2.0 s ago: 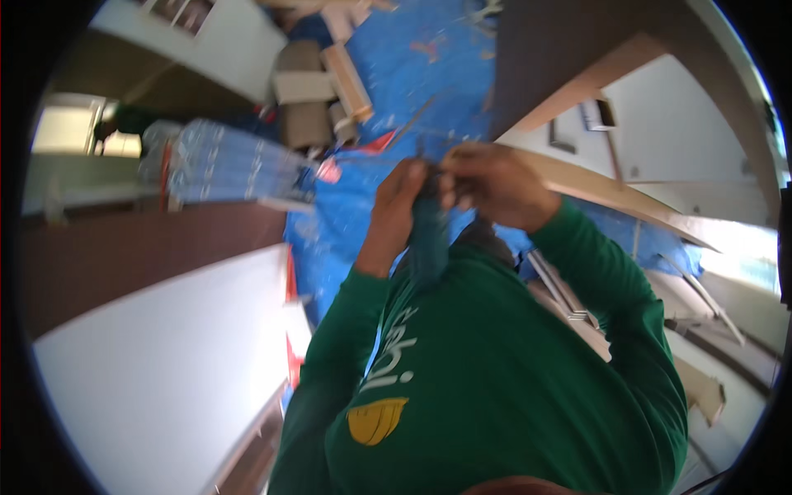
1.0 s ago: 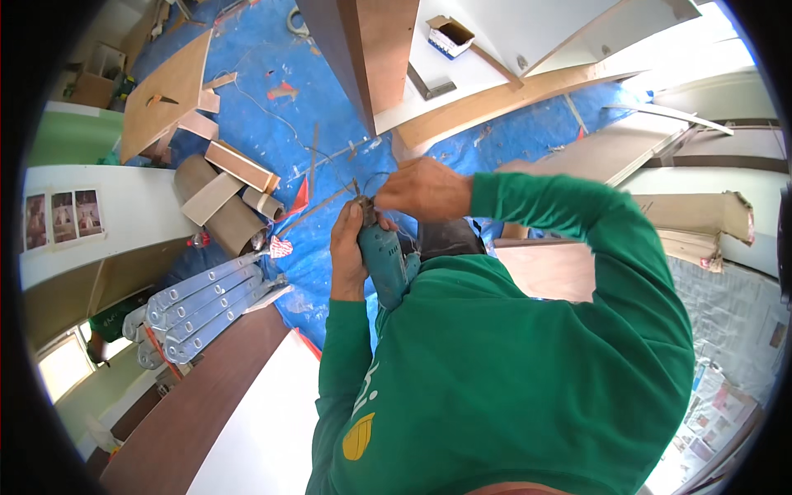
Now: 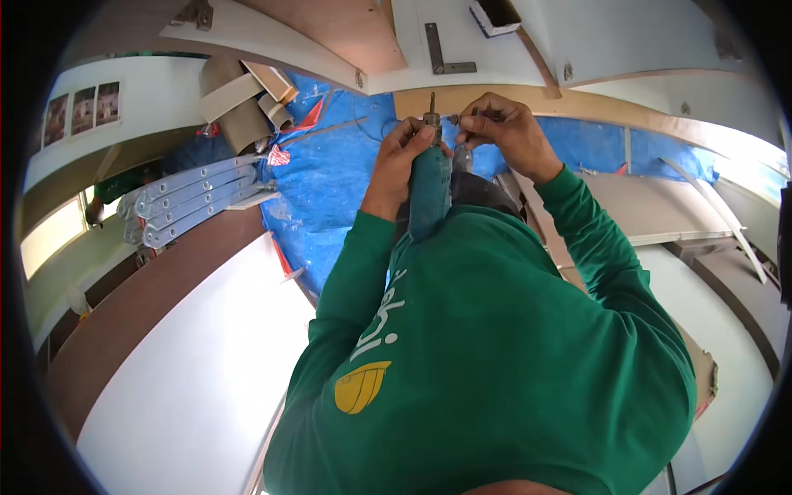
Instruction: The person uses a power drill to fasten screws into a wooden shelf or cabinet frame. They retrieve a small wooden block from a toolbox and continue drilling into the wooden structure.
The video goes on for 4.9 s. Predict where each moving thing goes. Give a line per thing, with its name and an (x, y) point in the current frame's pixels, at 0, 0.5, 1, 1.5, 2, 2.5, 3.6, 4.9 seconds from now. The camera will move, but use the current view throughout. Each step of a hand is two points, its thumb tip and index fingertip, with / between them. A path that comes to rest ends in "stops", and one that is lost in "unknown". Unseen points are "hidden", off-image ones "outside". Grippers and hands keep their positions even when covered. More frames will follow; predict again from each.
teal power drill: (429, 186) (437, 188) (439, 189) (440, 187) (440, 182) (438, 172) (410, 176) (420, 180)
metal chuck key: (459, 120) (469, 135) (464, 131) (454, 129) (458, 123) hidden (463, 129) hidden
thin drill bit: (433, 101) (442, 111) (443, 109) (439, 109) (442, 106) hidden (381, 97) (396, 103)
left hand: (428, 130)/(437, 131) (432, 134)/(445, 136) (429, 132)/(449, 136) (436, 130)/(446, 139) (454, 132)/(445, 137) (456, 124)/(452, 124) (395, 112)/(405, 124) (391, 119)/(419, 133)
right hand: (467, 118)/(470, 123) (471, 125)/(470, 131) (472, 123)/(468, 130) (471, 143)/(464, 130) (463, 134)/(458, 116) (443, 106)/(435, 112) (465, 124)/(452, 114) (424, 111)/(423, 115)

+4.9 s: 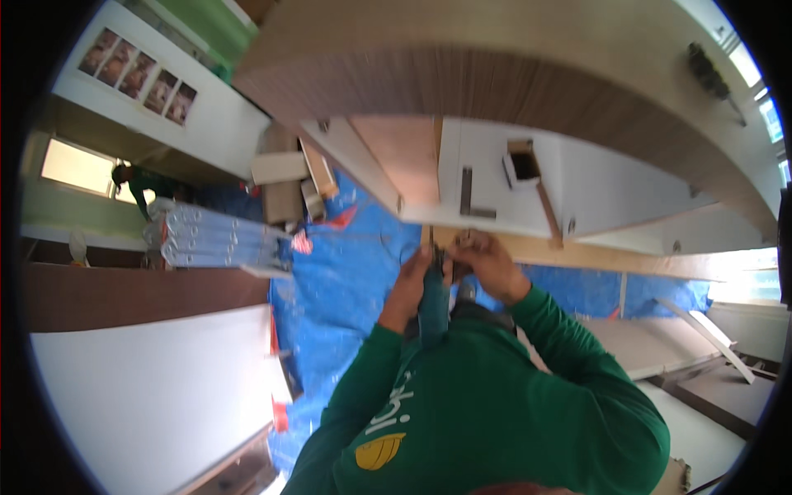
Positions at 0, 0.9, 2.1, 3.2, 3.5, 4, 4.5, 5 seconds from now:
teal power drill: (433, 301) (457, 310) (472, 303) (502, 254) (504, 216) (502, 188) (491, 191) hidden
thin drill bit: (432, 234) (468, 253) hidden hidden hidden hidden hidden hidden
left hand: (425, 246)/(443, 264) (461, 262)/(473, 281) (493, 270)/(478, 272) (511, 214)/(497, 229) (470, 243)/(438, 237) (429, 453)/(428, 463) (404, 426)/(409, 427) (404, 448)/(412, 446)
right hand: (453, 248)/(451, 251) (489, 283)/(481, 277) (484, 232)/(479, 239) (483, 270)/(510, 249) (506, 201)/(497, 198) (494, 173)/(518, 163) (456, 215)/(466, 201) (312, 343)/(320, 335)

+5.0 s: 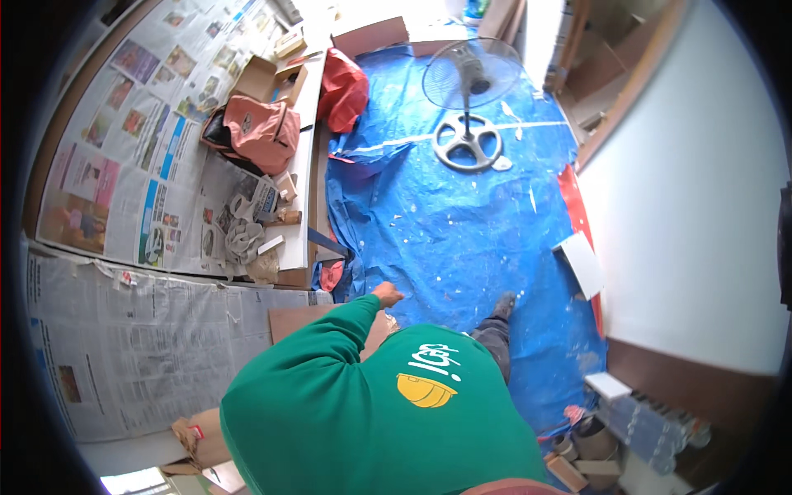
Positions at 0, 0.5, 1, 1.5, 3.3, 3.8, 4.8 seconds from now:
wooden toolbox with hinged lid: (439, 37) (439, 37) (439, 37) (439, 37) (434, 42) (432, 44) (433, 53)
left hand: (403, 297)/(395, 302) (402, 312)/(404, 317) (349, 234)/(353, 238) (353, 101)/(355, 107) (412, 37)/(409, 47) (399, 37)/(399, 45) (407, 44)/(398, 48)
right hand: (535, 394)/(529, 398) (568, 207)/(575, 216) (431, 155)/(436, 160) (376, 61)/(380, 69) (462, 34)/(469, 43) (468, 30)/(466, 36) (453, 49)/(456, 49)

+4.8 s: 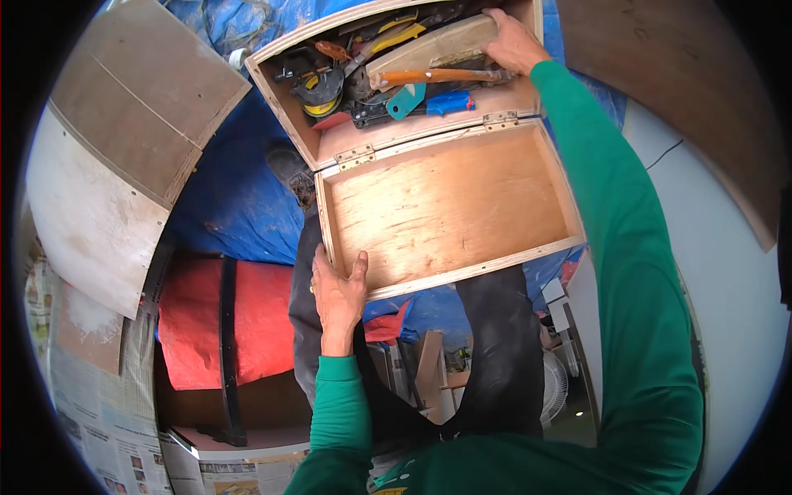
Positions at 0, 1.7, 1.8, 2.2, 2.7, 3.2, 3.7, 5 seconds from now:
wooden block with gray sharpening stone: (436, 51) (434, 80) (432, 80) (445, 101) (436, 194) (425, 228) (424, 233) (416, 237)
orange-handled hammer: (443, 77) (428, 128) (427, 130) (455, 137) (436, 87) stops
left hand: (361, 257)/(323, 250) (403, 234)/(377, 204) (405, 233)/(379, 203) (430, 212)/(387, 153) (461, 233)/(423, 156) (438, 250)/(409, 204) (437, 257)/(410, 211) (432, 256)/(413, 210)
right hand: (485, 44)/(489, 21) (494, 95)/(484, 76) (496, 93)/(485, 74) (513, 108)/(491, 70) (498, 183)/(478, 154) (389, 60)/(368, 35) (416, 51)/(408, 42) (397, 31)/(391, 25)

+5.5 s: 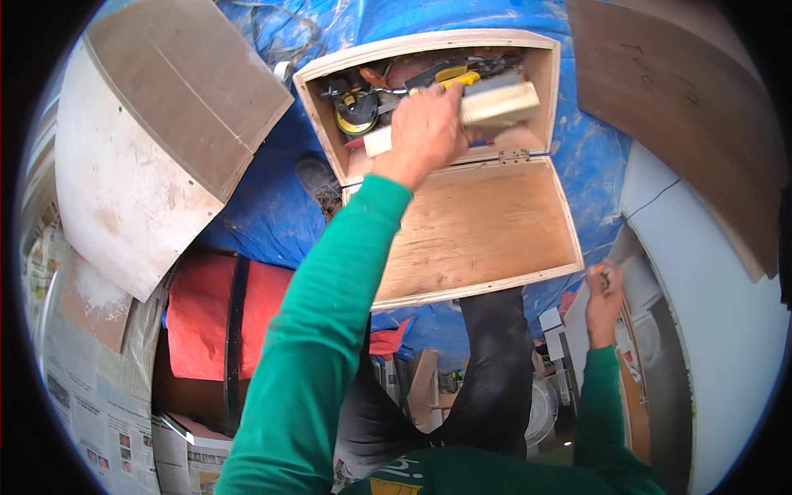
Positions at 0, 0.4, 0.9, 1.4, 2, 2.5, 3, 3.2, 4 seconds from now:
wooden toolbox with hinged lid: (468, 230) (466, 229) (439, 122) (475, 127) (475, 127) hidden hidden hidden hidden
wooden block with gray sharpening stone: (458, 114) (438, 75) hidden hidden hidden hidden hidden hidden hidden
small bit with orange cover: (600, 275) (578, 278) (613, 381) outside outside (449, 457) (455, 436) (465, 438) (471, 433)
left hand: (473, 138)/(456, 91) (450, 125)/(453, 79) (374, 353)/(349, 321) outside outside/(460, 483) (455, 459)/(452, 452) (454, 440)/(453, 433) (460, 443)/(463, 435) (485, 422)/(491, 416)
right hand: (593, 264)/(594, 265) (577, 270)/(570, 268) (595, 143)/(598, 137) outside outside (426, 458)/(425, 451) (430, 443)/(426, 438) (450, 444)/(447, 439) (472, 435)/(473, 431)

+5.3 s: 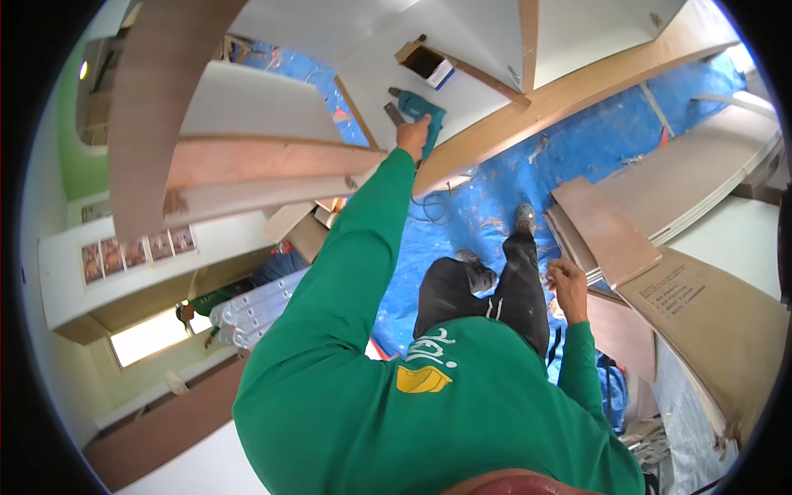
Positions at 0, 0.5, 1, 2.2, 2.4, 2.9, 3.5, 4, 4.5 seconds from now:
teal power drill: (421, 114) (410, 127) (344, 335) (316, 367) (341, 351) (317, 378) (290, 377) (278, 371) (282, 372)
small bit with orange cover: (546, 277) (546, 291) (389, 274) (382, 255) hidden hidden hidden hidden hidden
left hand: (424, 121)/(418, 132) (418, 117)/(413, 122) (418, 325)/(409, 284) (365, 312)/(381, 273) (356, 308)/(380, 275) (336, 350)/(342, 301) (341, 376)/(335, 313) (333, 376)/(330, 332) (347, 390)/(338, 345)
right hand: (552, 270)/(547, 266) (550, 287)/(547, 284) (388, 275)/(399, 265) (379, 249)/(385, 246) (408, 260)/(409, 264) (389, 286)/(389, 294) (375, 298)/(379, 297) (372, 297)/(375, 298) (372, 303)/(375, 302)

